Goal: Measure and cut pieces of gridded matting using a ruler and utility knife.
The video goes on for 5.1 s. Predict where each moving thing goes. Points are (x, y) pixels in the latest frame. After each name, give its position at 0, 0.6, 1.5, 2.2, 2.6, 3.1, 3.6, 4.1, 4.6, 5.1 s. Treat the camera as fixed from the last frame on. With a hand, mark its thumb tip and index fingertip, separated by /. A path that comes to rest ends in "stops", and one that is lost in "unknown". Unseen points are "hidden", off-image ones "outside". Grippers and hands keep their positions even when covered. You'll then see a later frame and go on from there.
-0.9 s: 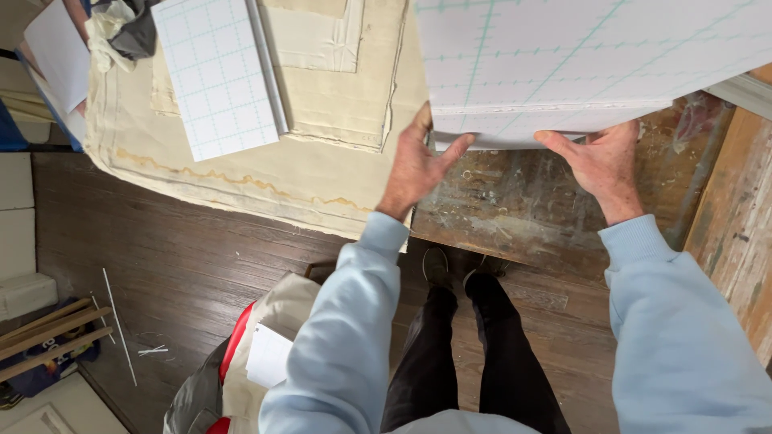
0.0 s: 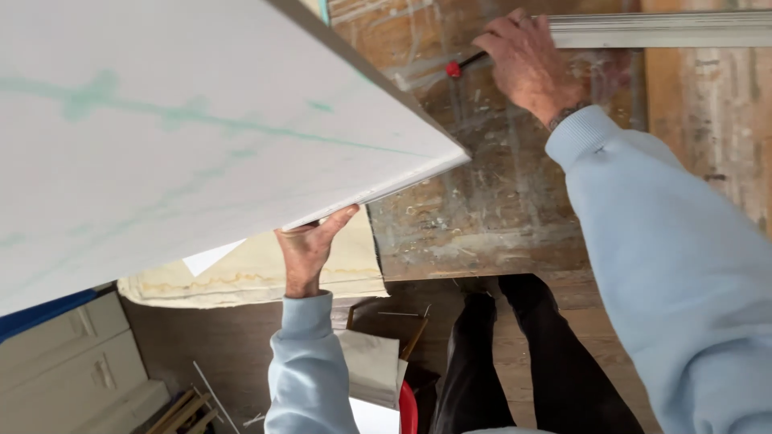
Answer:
long white gridded mat board strip: (193, 133) (224, 130) (369, 80) (387, 111) (382, 121) (374, 134) (372, 130) (356, 137) (353, 141) (292, 132)
short white gridded mat board piece: (392, 187) (395, 185) (283, 317) (285, 309) (275, 317) (273, 323) (343, 274) (374, 251) (394, 237) (411, 211)
black pencil with red topper: (473, 60) (595, 69) (303, 345) (301, 329) (303, 326) (329, 342) (508, 279) (526, 261) (596, 236) (561, 179)
left hand: (353, 210)/(335, 190) (350, 207)/(335, 190) (356, 218)/(354, 202) (365, 221)/(363, 203) (363, 225)/(359, 208) (354, 227)/(356, 212) (370, 222)/(364, 206) (378, 218)/(368, 198) (381, 218)/(372, 198) (372, 211)/(361, 194)
right hand: (499, 69)/(480, 54) (584, 73)/(604, 62) (310, 310)/(297, 313) (307, 296)/(297, 299) (310, 295)/(303, 299) (337, 306)/(329, 299) (505, 239)/(518, 234) (511, 227)/(527, 226) (576, 210)/(583, 191) (538, 169)/(522, 157)

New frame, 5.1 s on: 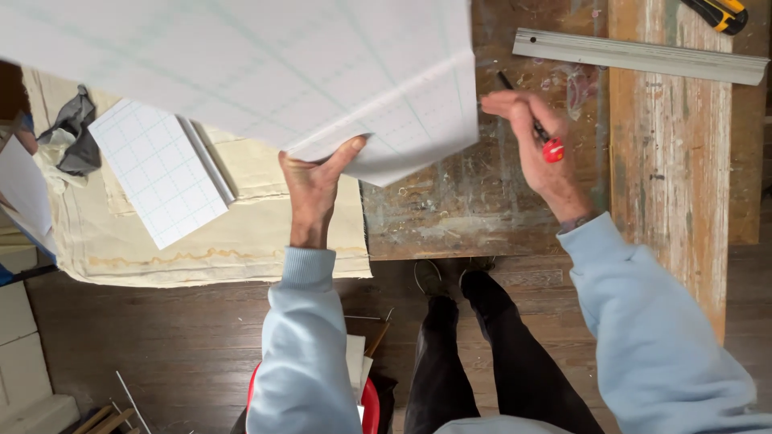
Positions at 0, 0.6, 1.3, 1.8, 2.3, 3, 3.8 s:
long white gridded mat board strip: (289, 60) (246, 128) (347, 151) (371, 181) (397, 162) (608, 154) (651, 123)
short white gridded mat board piece: (404, 127) (466, 196) hidden hidden outside stops
black pencil with red topper: (528, 113) (536, 149) hidden hidden outside hidden hidden
left hand: (361, 145)/(351, 129) (328, 232)/(340, 199) (377, 206)/(383, 230) (410, 222)/(409, 227) (445, 200)/(446, 202) (620, 194)/(620, 198) (619, 195)/(642, 128)
right hand: (509, 108)/(495, 100) (504, 162)/(506, 137) unknown

